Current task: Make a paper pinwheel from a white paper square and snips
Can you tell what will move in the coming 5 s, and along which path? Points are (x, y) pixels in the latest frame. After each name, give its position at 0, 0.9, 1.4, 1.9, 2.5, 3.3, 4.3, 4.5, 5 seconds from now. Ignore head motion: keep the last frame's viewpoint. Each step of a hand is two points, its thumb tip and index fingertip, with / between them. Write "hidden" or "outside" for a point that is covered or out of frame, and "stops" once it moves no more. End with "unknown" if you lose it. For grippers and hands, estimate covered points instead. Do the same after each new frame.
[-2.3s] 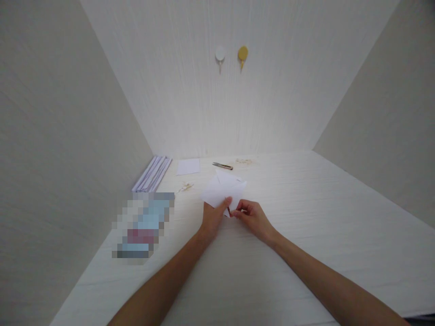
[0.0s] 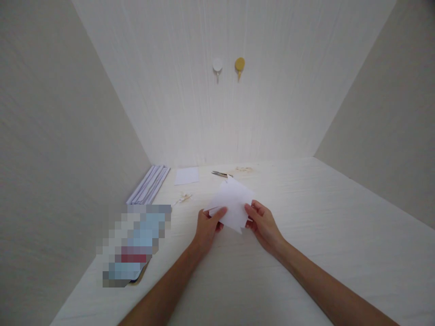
white paper square with diagonal cuts: (230, 203) (225, 201) (227, 203) (223, 201) (218, 200) (225, 200) (227, 200) stops
left hand: (228, 208)/(223, 216) (232, 210)/(228, 210) (232, 212)/(230, 212) (229, 209)/(225, 207) (226, 207)/(221, 205) (231, 210)/(228, 210) (233, 211)/(230, 210) (232, 210)/(228, 208) (225, 205)/(222, 207)
right hand: (246, 203)/(244, 208) (235, 215)/(236, 228) (231, 225)/(233, 230) (228, 231)/(231, 230) (230, 230)/(233, 230) (227, 227)/(234, 232) (226, 225)/(229, 231) (226, 227)/(232, 234) (238, 211)/(244, 219)

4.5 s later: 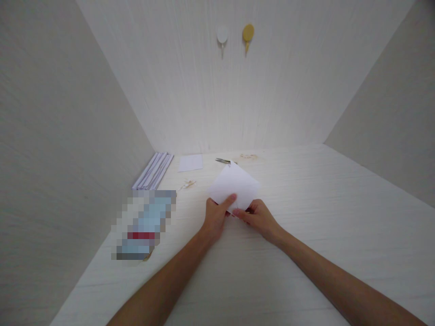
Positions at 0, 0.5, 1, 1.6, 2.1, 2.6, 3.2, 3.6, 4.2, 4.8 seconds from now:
left hand: (236, 195)/(232, 194) (229, 190)/(227, 192) (231, 193)/(232, 195) (240, 198)/(235, 187) (233, 193)/(229, 183) (234, 194)/(230, 184) (233, 193)/(227, 182) (232, 191)/(225, 181) (232, 191)/(225, 182) (235, 194)/(230, 185)
right hand: (231, 211)/(236, 218) (243, 196)/(249, 204) (253, 189)/(256, 195) (252, 191)/(252, 197) (236, 206)/(242, 216) (234, 210)/(238, 214) (233, 216)/(237, 218) (232, 215)/(238, 218) (232, 213)/(240, 218) (232, 211)/(235, 216)

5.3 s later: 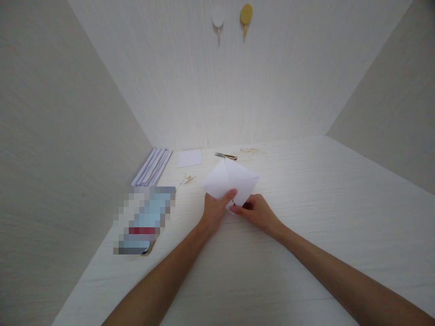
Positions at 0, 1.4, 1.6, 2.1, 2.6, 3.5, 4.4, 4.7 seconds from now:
white paper square with diagonal cuts: (230, 183) (237, 185) (237, 185) (237, 178) (230, 180) (223, 179) stops
left hand: (235, 189)/(228, 179) (213, 178)/(221, 181) (207, 178)/(219, 182) (227, 186)/(230, 192) (235, 189)/(232, 188) (227, 184)/(225, 187) stops
right hand: (230, 208)/(232, 211) (234, 204)/(235, 205) (236, 203)/(239, 208) (248, 187)/(250, 188) (240, 194)/(242, 201) (240, 206)/(248, 208) (231, 205)/(236, 208) (231, 205)/(234, 209)

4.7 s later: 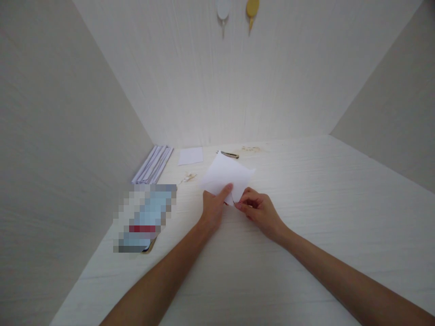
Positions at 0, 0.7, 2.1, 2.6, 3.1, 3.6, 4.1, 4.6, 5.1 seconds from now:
white paper square with diagonal cuts: (227, 177) (232, 178) (235, 180) (237, 185) (240, 196) (241, 198) (240, 196) (234, 190) (238, 194)
left hand: (232, 184)/(228, 185) (235, 186)/(232, 187) (235, 185)/(233, 183) (240, 190)/(239, 187) (240, 199)/(240, 199) (242, 199)/(240, 195) (242, 197)/(241, 193) (237, 190)/(234, 184) (242, 194)/(241, 185)
right hand: (234, 204)/(237, 209) (235, 204)/(242, 212) (244, 191)/(245, 193) (245, 190)/(246, 194) (244, 196)/(248, 201) (244, 196)/(248, 202) (243, 194)/(246, 199) (240, 195)/(244, 190) (242, 194)/(241, 197)

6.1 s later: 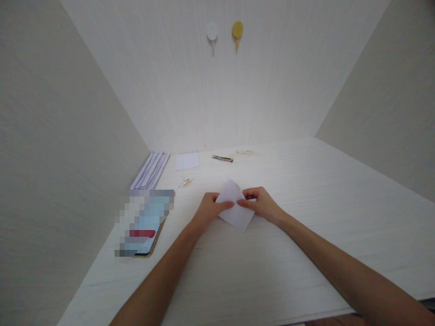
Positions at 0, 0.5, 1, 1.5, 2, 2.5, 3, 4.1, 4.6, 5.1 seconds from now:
white paper square with diagonal cuts: (235, 204) (223, 194) (228, 197) (232, 197) (233, 198) (234, 199) (233, 200) (235, 196) (236, 205) (236, 205)
left hand: (235, 204)/(233, 205) (223, 194)/(221, 190) (229, 196)/(227, 195) (233, 198)/(231, 197) (233, 198)/(232, 197) (235, 200)/(233, 199) (234, 199)/(232, 197) (236, 196)/(233, 190) (235, 202)/(233, 200) (236, 205)/(236, 206)
right hand: (237, 203)/(238, 206) (245, 195)/(241, 180) (236, 200)/(237, 203) (236, 196)/(238, 201) (236, 195)/(238, 201) (237, 196)/(241, 201) (237, 197)/(243, 190) (239, 194)/(249, 184) (237, 204)/(243, 185) (237, 205)/(242, 186)

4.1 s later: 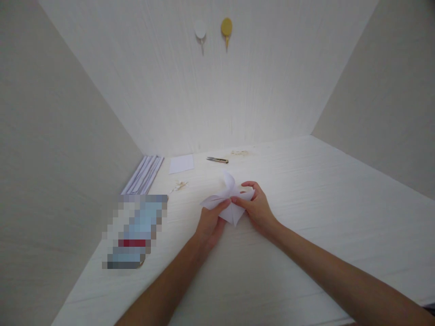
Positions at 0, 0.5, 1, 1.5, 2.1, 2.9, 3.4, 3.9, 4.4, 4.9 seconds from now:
white paper square with diagonal cuts: (229, 199) (230, 209) (231, 209) (231, 209) (228, 205) (224, 205) (225, 205) stops
left hand: (230, 200)/(227, 193) (229, 207)/(227, 204) (230, 208)/(230, 210) (229, 208)/(231, 207) (226, 204)/(227, 203) (223, 204)/(224, 203) (225, 204)/(225, 205) stops
right hand: (232, 198)/(244, 186) (231, 208)/(237, 188) (231, 209)/(237, 188) (231, 207)/(238, 188) (233, 197)/(239, 184) (231, 200)/(233, 206) (231, 198)/(235, 200) (229, 201)/(233, 202) stops

